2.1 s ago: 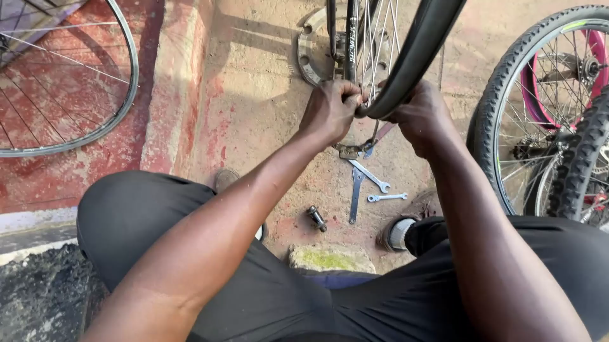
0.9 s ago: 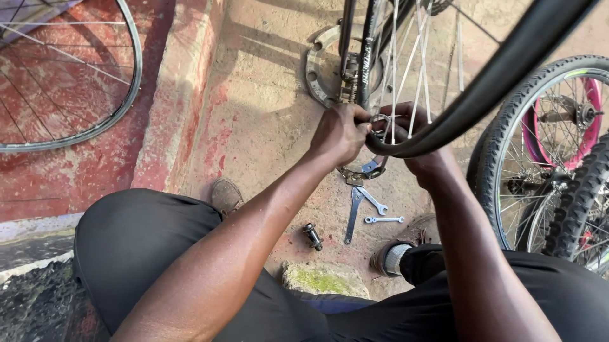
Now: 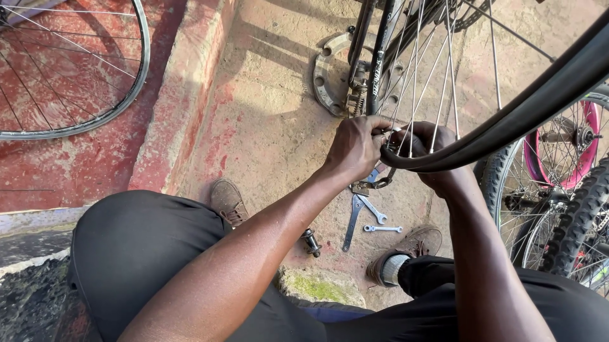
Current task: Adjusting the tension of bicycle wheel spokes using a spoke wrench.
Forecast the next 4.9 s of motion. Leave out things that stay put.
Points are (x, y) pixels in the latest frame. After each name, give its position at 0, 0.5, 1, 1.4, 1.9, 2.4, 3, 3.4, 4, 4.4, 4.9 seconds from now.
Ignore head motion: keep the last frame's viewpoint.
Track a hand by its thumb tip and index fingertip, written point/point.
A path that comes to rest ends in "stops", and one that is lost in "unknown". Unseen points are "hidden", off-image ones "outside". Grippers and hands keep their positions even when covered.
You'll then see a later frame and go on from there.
round silver spoke wrench: (392, 135) (394, 135) (390, 137) (390, 137) (395, 137) (399, 136) (395, 140) (394, 134) (396, 136) (418, 133) (400, 140)
left hand: (379, 140)/(389, 130) (378, 137)/(382, 135) (382, 135)/(389, 133) (391, 122)/(400, 121) (403, 127)/(399, 129) (400, 134)/(394, 129) (391, 132)/(372, 124) (384, 122)/(382, 127) (374, 117)/(384, 129) (395, 108)/(384, 133) (394, 130)/(390, 119)
right hand: (398, 131)/(391, 136) (398, 127)/(396, 121) (391, 123)/(392, 120) (384, 126)/(386, 119) (385, 128)/(388, 119) (402, 144)/(398, 135) (392, 135)/(382, 118) (387, 135)/(382, 124) (376, 132)/(393, 138) (414, 135)/(416, 117) (399, 133)/(405, 126)

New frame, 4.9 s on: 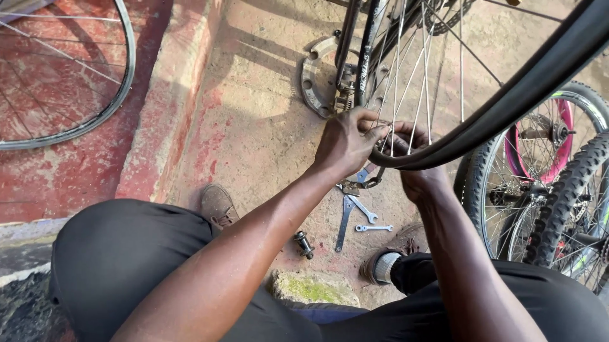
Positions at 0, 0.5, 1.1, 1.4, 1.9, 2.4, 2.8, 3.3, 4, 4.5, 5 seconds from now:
round silver spoke wrench: (387, 140) (393, 137) (385, 140) (386, 139) (386, 139) (390, 141) (386, 142) (396, 139) (407, 127) (388, 140) (388, 138)
left hand: (381, 131)/(376, 120) (386, 123)/(376, 126) (386, 116)/(378, 141) (386, 120)/(380, 134) (378, 125)/(369, 135) (386, 132)/(378, 141) (384, 126)/(374, 137) (396, 126)/(386, 127) (392, 120)/(392, 126) (387, 120)/(379, 128) (390, 112)/(385, 122)
right hand: (386, 133)/(391, 127) (383, 131)/(385, 129) (377, 135)/(376, 128) (372, 131)/(373, 132) (387, 130)/(386, 128) (380, 125)/(374, 124) (384, 137)/(387, 128) (387, 128)/(383, 119) (415, 119)/(420, 109) (380, 129)/(386, 123) (376, 128)/(386, 123)

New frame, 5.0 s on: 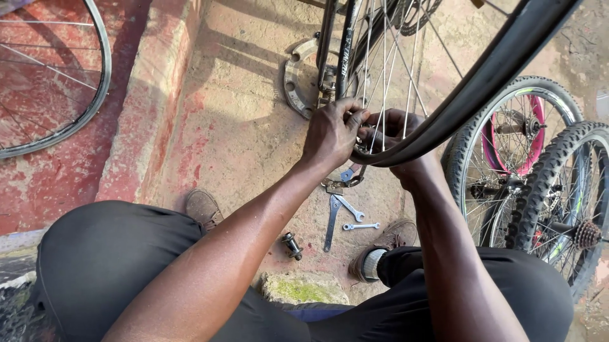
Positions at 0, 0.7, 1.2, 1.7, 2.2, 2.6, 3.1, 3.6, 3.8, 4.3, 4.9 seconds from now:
black-rimmed bicycle wheel without tire: (421, 70) (418, 81) (414, 89) (404, 92) (405, 93) (409, 84) (409, 92) (406, 94) (408, 98) (408, 95) (413, 91)
left hand: (367, 110)/(363, 120) (374, 82)/(363, 83) (371, 43)/(364, 55) (367, 116)/(361, 122) (363, 129)/(358, 135) (349, 130)/(352, 135) (354, 150)/(370, 149) (351, 134)/(361, 130) (369, 132)/(374, 136) (369, 129)/(374, 148) (376, 122)/(363, 126)
right hand: (354, 127)/(364, 121) (363, 138)/(362, 138) (358, 132)/(361, 127) (353, 135)/(356, 129) (364, 141)/(365, 131) (360, 131)/(357, 127) (362, 132)/(354, 127) (364, 131)/(354, 128) (363, 131)/(351, 125) (358, 130)/(353, 126) (368, 131)/(373, 125)

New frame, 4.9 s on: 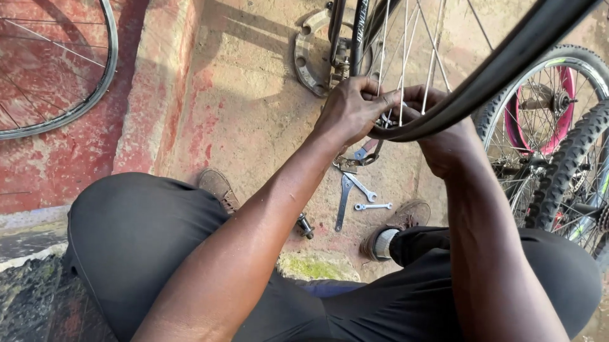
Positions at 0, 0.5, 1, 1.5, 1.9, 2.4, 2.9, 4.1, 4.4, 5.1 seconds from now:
black-rimmed bicycle wheel without tire: (438, 57) (434, 54) (449, 43) (446, 43) (448, 45) (444, 43) (446, 44) (445, 45) (441, 38) (443, 38)
left hand: (395, 93)/(380, 98) (394, 97)/(377, 91) (388, 91)/(376, 92) (391, 84)/(385, 97) (377, 92)/(378, 109) (373, 90)/(383, 97) (372, 97)/(383, 96) (372, 92)/(366, 108) (373, 102)/(373, 110) (374, 102)/(373, 124)
right hand: (387, 103)/(392, 97) (395, 102)/(400, 95) (388, 96)/(393, 93) (378, 91)/(389, 96) (382, 97)/(394, 98) (383, 100)/(381, 93) (378, 105)/(379, 96) (388, 102)/(388, 87) (384, 97)/(392, 95) (380, 106)/(393, 98)

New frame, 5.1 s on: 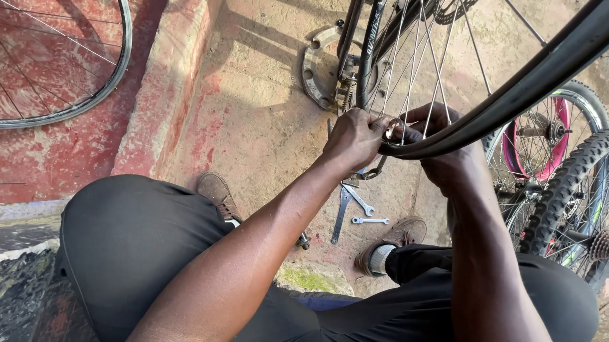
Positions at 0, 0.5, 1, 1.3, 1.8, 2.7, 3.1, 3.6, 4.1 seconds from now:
round silver spoke wrench: (395, 131) (396, 133) (399, 132) (404, 130) (410, 126) (388, 129) (388, 130) (390, 132) (394, 133)
black-rimmed bicycle wheel without tire: (452, 66) (456, 74) (439, 86) (444, 78) (436, 71) (454, 69) (453, 71) (450, 81) (449, 79)
left hand: (382, 121)/(379, 142) (397, 123)/(384, 124) (392, 116)/(387, 121) (405, 97)/(400, 116) (398, 102)/(388, 107) (391, 108)/(381, 132) (394, 104)/(390, 131) (390, 108)/(386, 135) (395, 119)/(385, 121)
right hand: (389, 126)/(402, 119) (384, 121)/(387, 113) (401, 125)/(407, 117) (401, 118)/(403, 111) (384, 119)/(386, 109) (378, 121)/(393, 117) (379, 120)/(394, 116) (383, 127)/(396, 120) (387, 128)/(389, 118)

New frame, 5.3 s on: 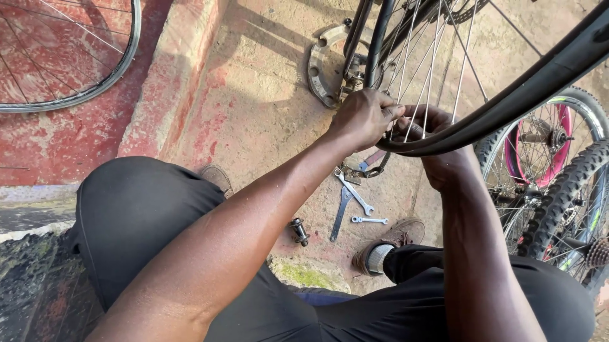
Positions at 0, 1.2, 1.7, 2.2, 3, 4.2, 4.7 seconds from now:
round silver spoke wrench: (397, 123) (402, 123) (409, 123) (408, 117) (397, 125) (394, 130) (408, 131)
black-rimmed bicycle wheel without tire: (459, 66) (452, 84) (454, 75) (465, 69) (462, 61) (450, 78) (457, 72)
left hand: (401, 109)/(393, 127) (399, 93)/(382, 113) (402, 111)/(395, 117) (397, 96)/(384, 119) (396, 116)/(382, 105) (391, 119)/(374, 113) (403, 113)/(387, 119)
right hand: (391, 115)/(396, 112) (397, 117)/(398, 108) (410, 117)/(413, 109) (415, 107)/(416, 103) (397, 121)/(403, 109) (390, 122)/(399, 114) (402, 122)/(406, 114)

